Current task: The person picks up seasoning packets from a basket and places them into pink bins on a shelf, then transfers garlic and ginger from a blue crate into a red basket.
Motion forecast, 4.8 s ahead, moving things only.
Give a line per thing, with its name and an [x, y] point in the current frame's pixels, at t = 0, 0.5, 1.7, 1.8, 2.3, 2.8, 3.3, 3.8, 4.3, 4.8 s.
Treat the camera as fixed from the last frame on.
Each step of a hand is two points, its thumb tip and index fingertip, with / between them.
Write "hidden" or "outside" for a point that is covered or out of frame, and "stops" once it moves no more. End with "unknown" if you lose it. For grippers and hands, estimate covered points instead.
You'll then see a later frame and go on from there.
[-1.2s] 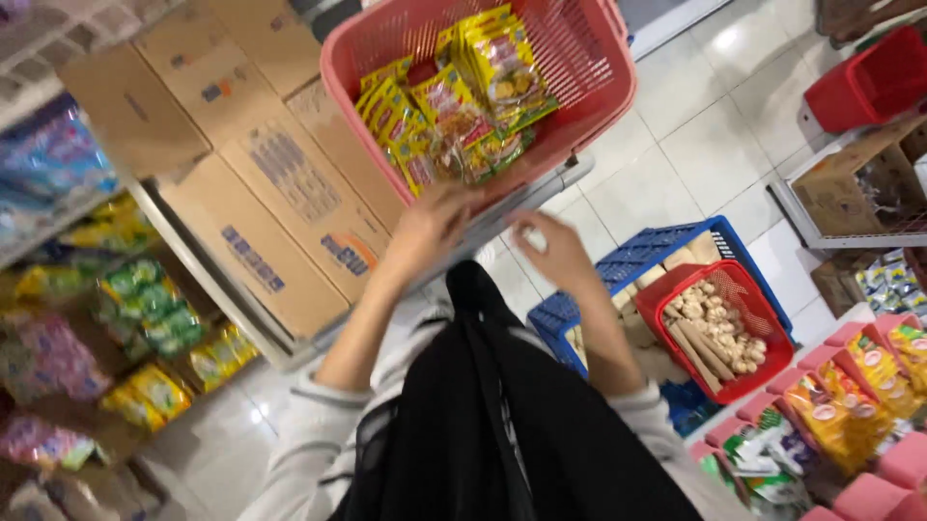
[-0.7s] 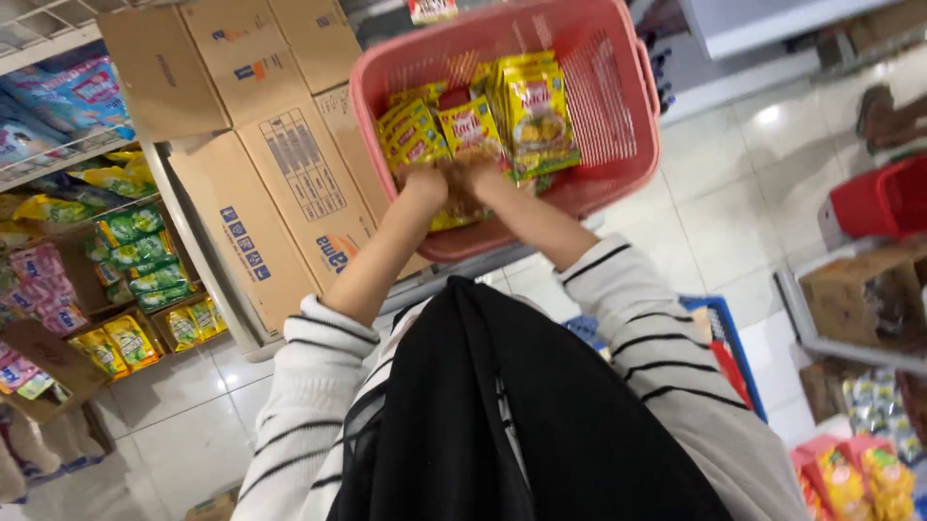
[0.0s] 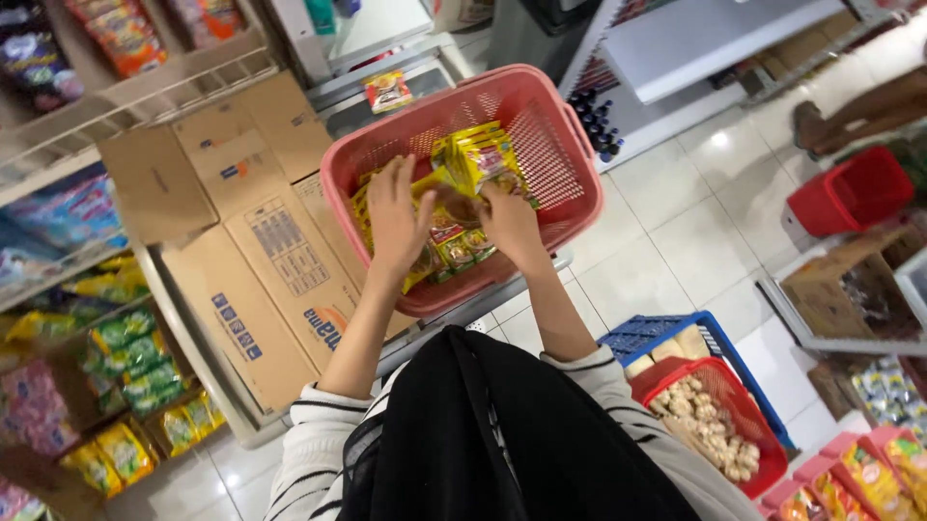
yellow Racik seasoning packet: hidden [503, 284] outside outside outside outside outside outside outside hidden
left hand: [432, 196]/[411, 160] [479, 310]/[499, 302] outside outside outside outside outside [680, 499]/[691, 487] [599, 416]/[613, 400] [474, 261]/[483, 246]
right hand: [479, 206]/[483, 196] [534, 319]/[560, 307] outside outside outside outside outside outside [628, 404]/[629, 384] [540, 280]/[537, 262]

